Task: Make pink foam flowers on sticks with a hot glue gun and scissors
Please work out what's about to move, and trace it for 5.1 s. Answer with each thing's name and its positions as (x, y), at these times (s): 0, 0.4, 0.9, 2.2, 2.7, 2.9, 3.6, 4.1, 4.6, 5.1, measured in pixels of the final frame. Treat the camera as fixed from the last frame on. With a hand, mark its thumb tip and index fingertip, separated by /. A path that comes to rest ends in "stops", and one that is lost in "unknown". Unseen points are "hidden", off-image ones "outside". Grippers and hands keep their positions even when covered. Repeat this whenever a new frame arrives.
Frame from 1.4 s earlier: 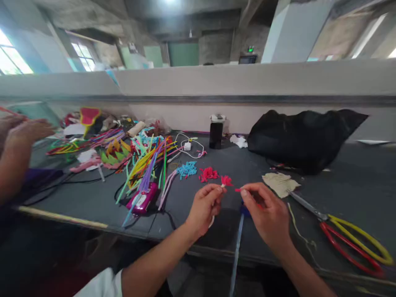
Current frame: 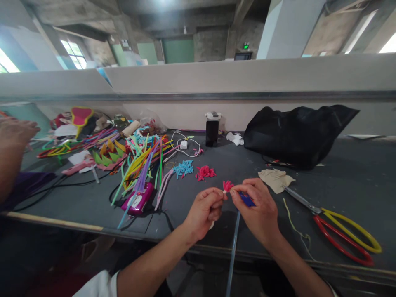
pink flower on a pale stem: (226, 191) (226, 191) (222, 186) (207, 177) (207, 178) (206, 178) (205, 178) (210, 182) (211, 179) (215, 181)
blue hot glue gun: (246, 200) (246, 200) (246, 200) (246, 200) (246, 200) (242, 205) (264, 189) (273, 201) (258, 211) (237, 210)
left hand: (224, 194)/(225, 200) (224, 195)/(225, 200) (221, 190)/(223, 195) (209, 182)/(210, 184) (210, 183)/(209, 184) (210, 183)/(207, 185) (208, 182)/(204, 183) (213, 186)/(209, 186) (213, 182)/(210, 186) (215, 185)/(216, 191)
right hand: (234, 191)/(234, 193) (235, 190)/(234, 193) (245, 191)/(246, 189) (260, 206)/(249, 193) (257, 212)/(253, 191) (257, 213)/(252, 201) (269, 200)/(268, 191) (271, 199)/(266, 197) (260, 220)/(256, 215) (243, 224)/(242, 218)

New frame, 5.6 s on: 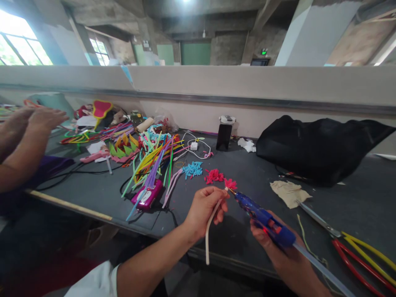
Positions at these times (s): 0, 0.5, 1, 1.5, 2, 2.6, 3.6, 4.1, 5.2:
pink flower on a pale stem: (227, 188) (228, 189) (227, 189) (227, 189) (227, 189) (226, 190) (226, 190) (226, 189) (184, 167)
blue hot glue gun: (264, 219) (264, 219) (264, 219) (264, 219) (264, 219) (264, 219) (263, 219) (266, 219) (250, 213)
left hand: (228, 191)/(229, 198) (228, 191)/(229, 199) (228, 191)/(230, 199) (228, 191)/(229, 200) (227, 191)/(229, 201) (226, 191)/(229, 201) (225, 190)/(228, 200) (224, 190)/(227, 200) (186, 168)/(188, 174)
right hand: (253, 232)/(253, 229) (252, 230)/(253, 228) (251, 229)/(254, 228) (253, 228)/(261, 237) (253, 228)/(262, 238) (252, 228)/(257, 232) (251, 228)/(256, 234) (253, 227)/(255, 231) (255, 215)/(260, 210)

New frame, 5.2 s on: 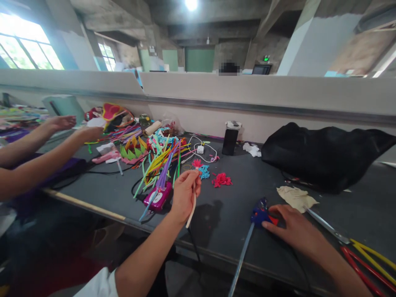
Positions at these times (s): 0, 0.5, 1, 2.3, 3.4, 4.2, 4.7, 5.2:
pink flower on a pale stem: (197, 169) (204, 170) (210, 172) (242, 194) (244, 197) (243, 198) (242, 192) (246, 197)
left hand: (200, 171)/(201, 176) (207, 173)/(207, 179) (213, 175)/(213, 181) (245, 198)/(243, 205) (245, 201)/(244, 207) (245, 202)/(244, 208) (244, 195)/(243, 202) (249, 200)/(246, 207)
right hand: (263, 219)/(268, 213) (198, 177)/(199, 170) unknown

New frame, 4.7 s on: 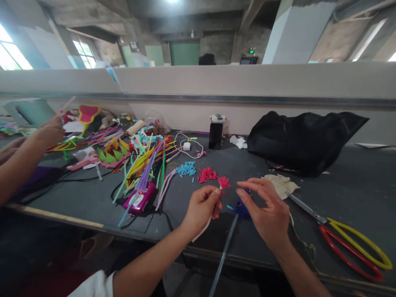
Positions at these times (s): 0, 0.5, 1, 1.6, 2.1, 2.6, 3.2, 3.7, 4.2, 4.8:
pink flower on a pale stem: (222, 186) (225, 191) (228, 193) (202, 172) (194, 171) (196, 172) (202, 176) (205, 175) (208, 177) (215, 180)
left hand: (223, 190)/(223, 197) (227, 195)/(227, 201) (229, 198)/(230, 202) (203, 175)/(204, 179) (196, 173)/(197, 178) (198, 173)/(198, 179) (204, 178)/(205, 182) (207, 178)/(206, 182) (210, 180)/(210, 183) (216, 182)/(217, 187)
right hand: (241, 191)/(239, 185) (233, 193)/(232, 187) (236, 192)/(234, 190) (224, 182)/(221, 182) (212, 176)/(211, 177) (208, 177)/(207, 179) (221, 180)/(218, 180) (214, 193)/(211, 194) (221, 189)/(219, 186) (226, 191)/(225, 187)

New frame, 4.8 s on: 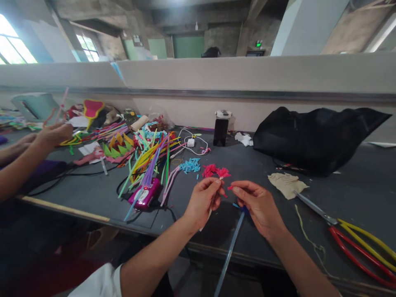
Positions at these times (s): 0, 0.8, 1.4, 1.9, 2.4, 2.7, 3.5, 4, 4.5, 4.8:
pink flower on a pale stem: (222, 177) (227, 183) (228, 186) (228, 185) (227, 185) (228, 186) (228, 188) (227, 186) (228, 188) (229, 189)
left hand: (223, 179)/(223, 184) (227, 186)/(226, 191) (227, 189)/(228, 193) (228, 190)/(228, 193) (228, 189)/(226, 192) (229, 190)/(227, 192) (230, 191)/(229, 193) (228, 188)/(225, 192) (229, 189)/(225, 194) (229, 192)/(227, 196)
right hand: (234, 188)/(232, 185) (240, 187)/(239, 186) (238, 188)/(235, 187) (237, 187)/(235, 187) (237, 188)/(236, 187) (237, 188)/(236, 187) (237, 188)/(236, 186) (239, 188)/(239, 179) (236, 192)/(231, 183) (237, 191)/(231, 186)

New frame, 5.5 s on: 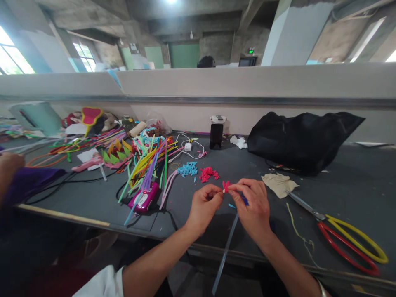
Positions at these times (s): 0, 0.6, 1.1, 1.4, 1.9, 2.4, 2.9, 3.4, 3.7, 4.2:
pink flower on a pale stem: (224, 191) (212, 179) (209, 179) (209, 179) (213, 180) (208, 177) (212, 179) (214, 180) stops
blue hot glue gun: (244, 202) (244, 202) (244, 202) (244, 202) (247, 207) (250, 204) (256, 197) (239, 200) stops
left hand: (225, 193)/(224, 196) (214, 181)/(214, 184) (210, 182)/(211, 186) (210, 182)/(211, 186) (214, 182)/(217, 186) (211, 179)/(210, 185) (213, 181)/(214, 185) (216, 182)/(216, 188) stops
right hand: (231, 190)/(229, 189) (245, 190)/(242, 183) (273, 190)/(271, 183) (291, 202)/(294, 197) (251, 214)/(253, 203) unknown

